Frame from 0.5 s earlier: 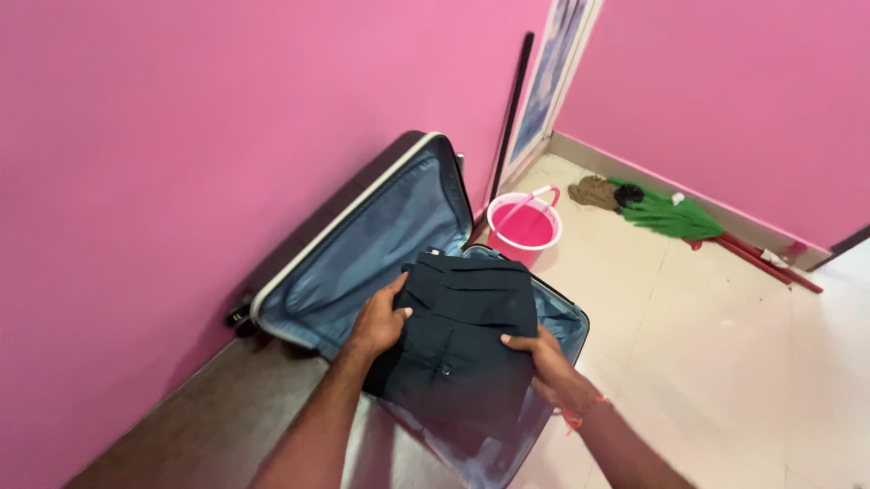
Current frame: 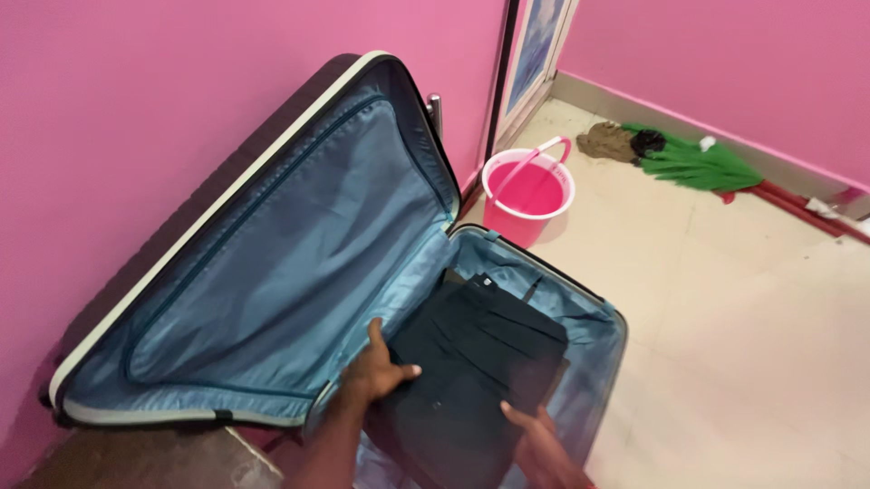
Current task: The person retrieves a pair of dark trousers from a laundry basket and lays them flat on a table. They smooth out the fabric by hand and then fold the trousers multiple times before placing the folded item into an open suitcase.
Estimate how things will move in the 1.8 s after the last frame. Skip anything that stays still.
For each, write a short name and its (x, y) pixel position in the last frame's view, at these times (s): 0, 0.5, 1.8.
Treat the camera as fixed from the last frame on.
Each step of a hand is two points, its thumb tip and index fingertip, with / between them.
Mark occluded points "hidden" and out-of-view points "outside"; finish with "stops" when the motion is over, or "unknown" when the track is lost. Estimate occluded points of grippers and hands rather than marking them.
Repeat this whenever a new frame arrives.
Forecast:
folded dark trousers: (465, 383) (454, 382) (450, 362)
left hand: (417, 364)/(375, 319) (438, 397)/(425, 321) (446, 426)/(415, 336)
right hand: (508, 401)/(509, 381) (470, 374)/(484, 327) (470, 365)/(485, 320)

